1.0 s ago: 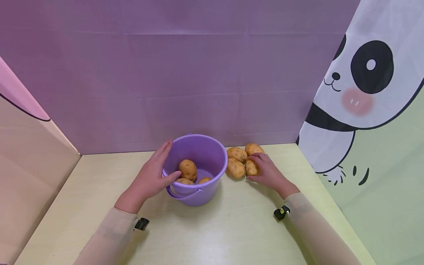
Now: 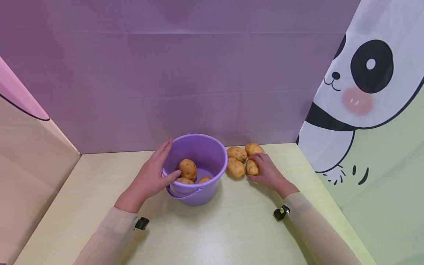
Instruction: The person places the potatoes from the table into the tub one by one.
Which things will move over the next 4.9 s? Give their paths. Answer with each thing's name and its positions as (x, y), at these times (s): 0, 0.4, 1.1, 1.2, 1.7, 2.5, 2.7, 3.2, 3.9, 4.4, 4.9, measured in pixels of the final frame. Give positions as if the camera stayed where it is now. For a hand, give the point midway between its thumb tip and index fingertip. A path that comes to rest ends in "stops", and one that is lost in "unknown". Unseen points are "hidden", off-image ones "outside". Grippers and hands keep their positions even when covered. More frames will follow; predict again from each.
small oval potato: (252, 167) (254, 166) (254, 162) (254, 161) (253, 158) (250, 152) (250, 151) (248, 147) (242, 142) (237, 141) (233, 141)
right hand: (242, 166) (242, 165) (243, 161) (243, 160) (242, 157) (239, 152) (238, 150) (236, 146) (231, 141) (226, 141) (221, 141)

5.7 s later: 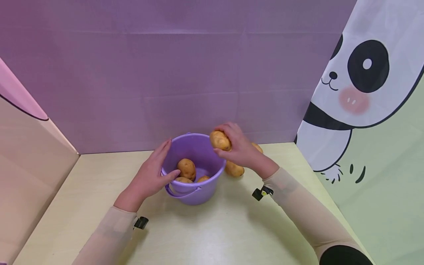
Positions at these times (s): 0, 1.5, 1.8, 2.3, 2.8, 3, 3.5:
small oval potato: (221, 141) (205, 147) (204, 147) (205, 167) stops
right hand: (209, 141) (193, 148) (192, 149) (192, 149) (193, 147) (196, 145) (205, 140)

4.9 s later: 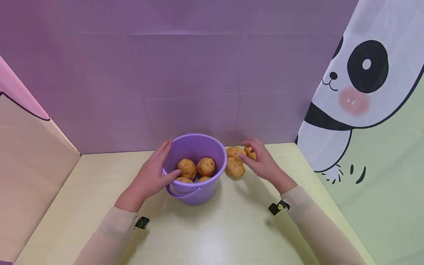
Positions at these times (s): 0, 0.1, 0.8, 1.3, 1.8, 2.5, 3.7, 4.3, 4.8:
large oblong potato: (235, 166) (235, 166) (235, 166) (235, 166) (233, 167) (233, 166) (237, 161) (240, 156) (241, 152)
right hand: (233, 151) (233, 152) (227, 161) (224, 164) (224, 165) (224, 165) (227, 160) (230, 155) (231, 151)

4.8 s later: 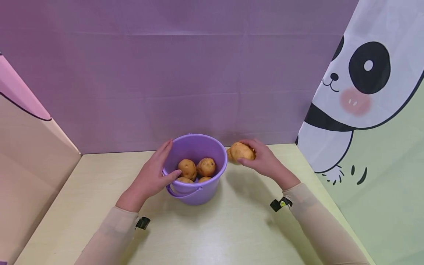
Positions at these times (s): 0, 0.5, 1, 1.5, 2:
large oblong potato: (242, 152) (242, 149) (240, 147) (235, 145) (227, 143)
right hand: (232, 151) (231, 148) (228, 146) (224, 144) (215, 143)

